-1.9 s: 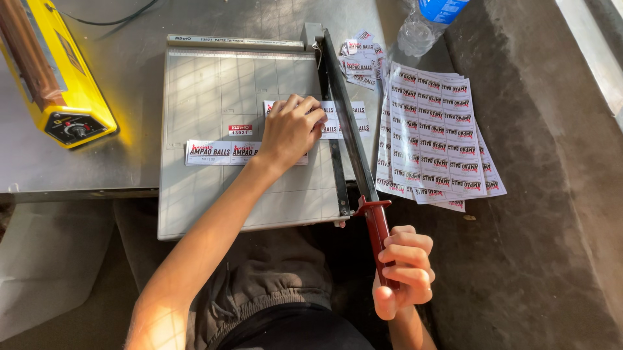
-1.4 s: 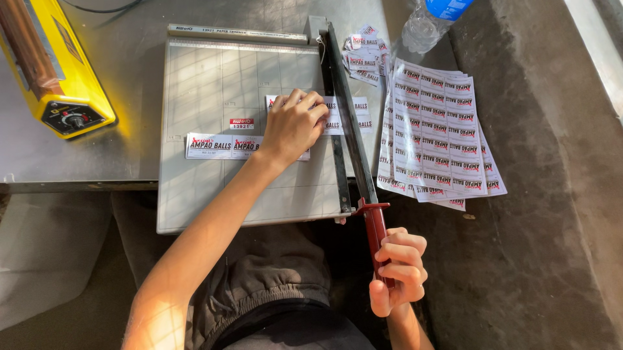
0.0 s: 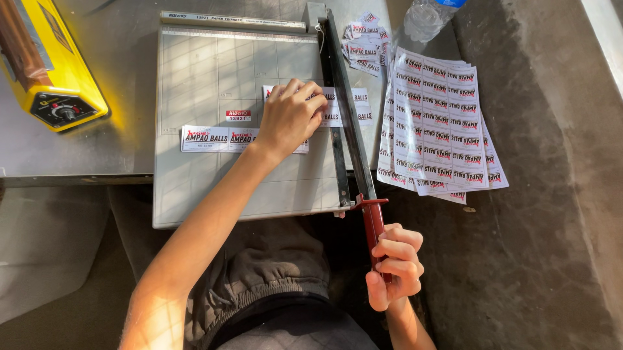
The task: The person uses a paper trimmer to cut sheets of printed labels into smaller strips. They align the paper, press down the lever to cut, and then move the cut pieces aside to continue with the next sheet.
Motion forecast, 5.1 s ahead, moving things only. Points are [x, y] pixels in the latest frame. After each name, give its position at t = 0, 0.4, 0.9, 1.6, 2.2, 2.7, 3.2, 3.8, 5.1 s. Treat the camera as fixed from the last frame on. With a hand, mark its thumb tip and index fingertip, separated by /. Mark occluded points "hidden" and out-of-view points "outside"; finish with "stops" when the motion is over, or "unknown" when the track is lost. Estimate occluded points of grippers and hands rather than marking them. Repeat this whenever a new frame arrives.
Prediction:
trimmer blade arm with red handle: [362, 175] [362, 178] [371, 173] [382, 149] [382, 149] [382, 149] [382, 149] [382, 149] [364, 166]
pair of printed label strips: [317, 106] [316, 105] [305, 103] [304, 103] [304, 102] [329, 107] stops
right hand: [369, 271]/[380, 264] [357, 265]/[371, 266] [390, 276]/[394, 267] [365, 102]/[364, 94] [339, 95]/[342, 100] [363, 109]/[365, 107] [370, 106]/[373, 104] [371, 97]/[379, 109] [398, 268]/[368, 257]

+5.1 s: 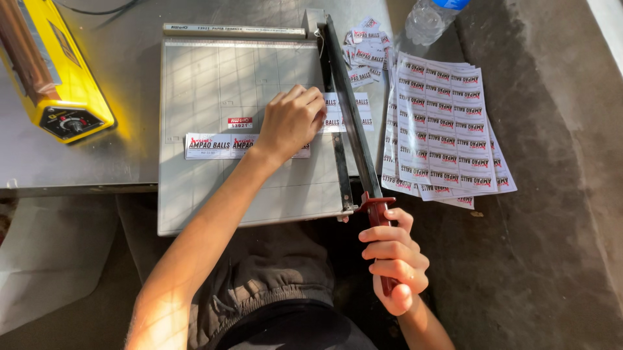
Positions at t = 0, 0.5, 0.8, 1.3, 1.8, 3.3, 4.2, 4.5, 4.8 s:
trimmer blade arm with red handle: [367, 175] [354, 180] [377, 172] [381, 160] stops
printed label strip: [247, 146] [247, 146] [247, 146] [247, 146] [247, 146] [245, 149] [268, 146] [272, 142] [258, 133]
left hand: [320, 112]/[318, 112] [322, 113]/[319, 113] [325, 114]/[323, 113] [329, 111]/[325, 110] [321, 106]/[328, 106] [310, 119]/[312, 103] [270, 158]/[266, 134] [267, 156]/[265, 136] [260, 144]/[256, 122]
right hand: [403, 279]/[373, 267] [361, 275]/[355, 268] [428, 296]/[393, 276] [360, 102]/[368, 92] [351, 100]/[360, 87] [301, 163]/[311, 137] [308, 154]/[315, 142] [304, 155]/[318, 142] [303, 168]/[305, 149]

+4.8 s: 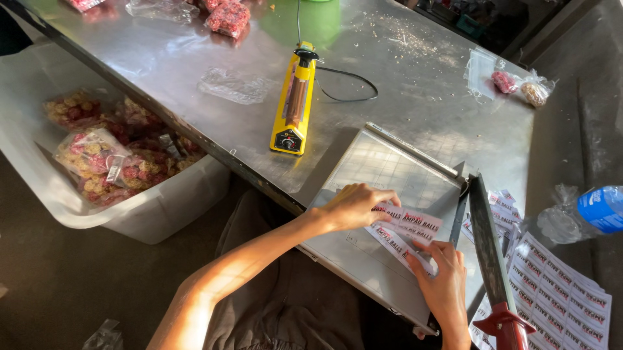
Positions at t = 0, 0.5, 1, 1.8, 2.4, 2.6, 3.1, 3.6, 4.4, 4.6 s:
printed label strip: [395, 214] [409, 224] [400, 206] [403, 224] [412, 224] stops
printed label strip: [391, 226] [407, 239] stops
printed label strip: [391, 243] [385, 263] [393, 269] [392, 261] [399, 260] stops
left hand: [390, 222]/[395, 206] [405, 229]/[412, 219] [411, 220]/[418, 212] [404, 246]/[411, 233] [409, 267]/[428, 240] [408, 267]/[425, 243] [408, 266]/[413, 237] [403, 261]/[410, 244] stops
right hand: [409, 259]/[418, 246] [422, 273]/[417, 254] [428, 278]/[420, 259] [427, 274]/[430, 261] [444, 266]/[452, 251] [438, 262]/[441, 247] [425, 267]/[439, 249] stops

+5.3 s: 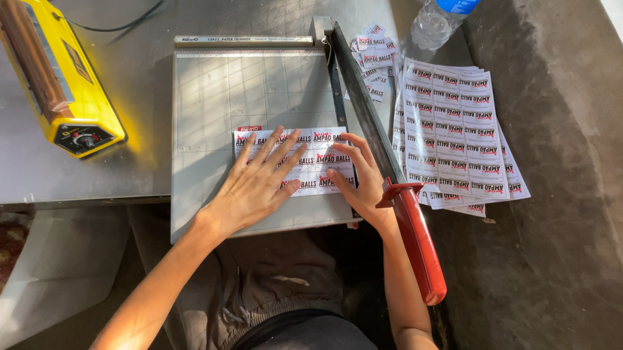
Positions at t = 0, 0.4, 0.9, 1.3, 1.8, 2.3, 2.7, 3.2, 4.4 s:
trimmer blade arm with red handle: [390, 167] [390, 167] [390, 167] [390, 167] [390, 167] [390, 167] [390, 167] [390, 167] [378, 168]
printed label strip: [290, 138] [292, 138] [292, 136] [292, 137] [292, 136] [292, 137] [292, 136] [295, 134] [322, 105]
printed label strip: [292, 159] [294, 160] [294, 158] [294, 158] [294, 157] [294, 158] [294, 157] [297, 156] [326, 126]
printed label strip: [296, 184] [298, 183] [298, 181] [298, 182] [298, 182] [299, 182] [298, 181] [301, 179] [330, 147]
left hand: [299, 184]/[302, 145] [298, 183]/[302, 146] [300, 183]/[305, 145] [299, 182]/[304, 146] [300, 183]/[305, 146] [301, 182]/[306, 147] [301, 182]/[306, 147] [302, 179]/[307, 145] [329, 146]/[336, 115]
right hand: [328, 173]/[334, 147] [339, 167]/[348, 143] [330, 167]/[332, 152] [331, 167]/[334, 151] [329, 168]/[332, 150] [329, 168]/[333, 151] [339, 166]/[345, 148] [335, 177]/[340, 162] [412, 316]/[395, 285]

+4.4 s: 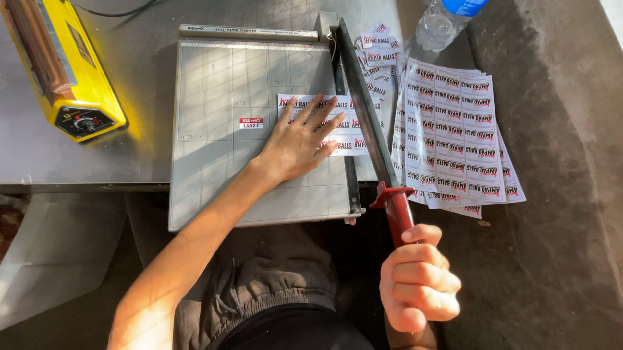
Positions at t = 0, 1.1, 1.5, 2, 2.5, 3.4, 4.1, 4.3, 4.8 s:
trimmer blade arm with red handle: [384, 167] [370, 178] [370, 179] [369, 180] [369, 180] [370, 180] [370, 180] [367, 183] [373, 178]
printed label strip: [328, 104] [326, 104] [326, 104] [325, 104] [326, 104] [326, 105] [326, 105] [325, 105] [312, 105]
printed label strip: [331, 124] [330, 125] [329, 126] [328, 126] [329, 125] [329, 126] [328, 125] [328, 125] [315, 125]
printed label strip: [334, 146] [333, 146] [332, 146] [331, 147] [332, 146] [332, 147] [331, 147] [331, 146] [318, 146]
right hand: [412, 315]/[394, 284] [375, 293]/[375, 290] [376, 295]/[374, 290] [376, 295]/[374, 291] [376, 295]/[374, 291] [377, 294]/[374, 291] [375, 293]/[373, 289] [368, 287]/[366, 286] [449, 335]/[407, 299]

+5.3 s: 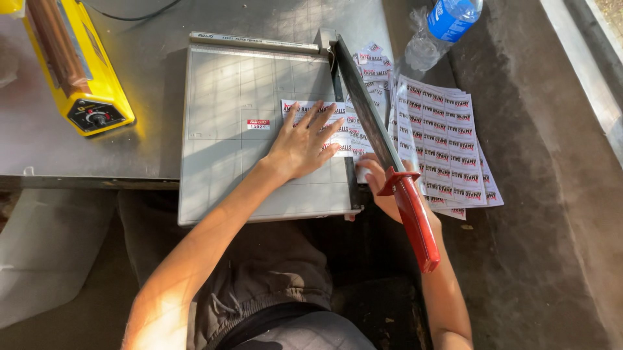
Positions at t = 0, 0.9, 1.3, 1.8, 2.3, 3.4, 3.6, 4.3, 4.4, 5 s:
printed label strip: [313, 109] [316, 111] [322, 111] [324, 112] [323, 112] [337, 112] stops
printed label strip: [316, 128] [318, 130] [324, 129] [323, 131] [324, 130] [338, 131] [340, 129] stops
printed label strip: [319, 148] [321, 148] [325, 148] [325, 149] [325, 148] [338, 150] [341, 149] stops
left hand: [336, 149]/[341, 118] [339, 150]/[341, 117] [346, 149]/[347, 116] [347, 149]/[344, 114] [348, 149]/[345, 114] [331, 130]/[329, 101] [331, 129]/[329, 100] [337, 130]/[334, 100] stops
right hand: [373, 172]/[372, 152] [355, 119]/[360, 130] [358, 123]/[357, 116] [356, 122]/[357, 119] [353, 117]/[355, 120] [361, 124]/[362, 118] [361, 121]/[362, 123] [369, 109]/[372, 129] stops

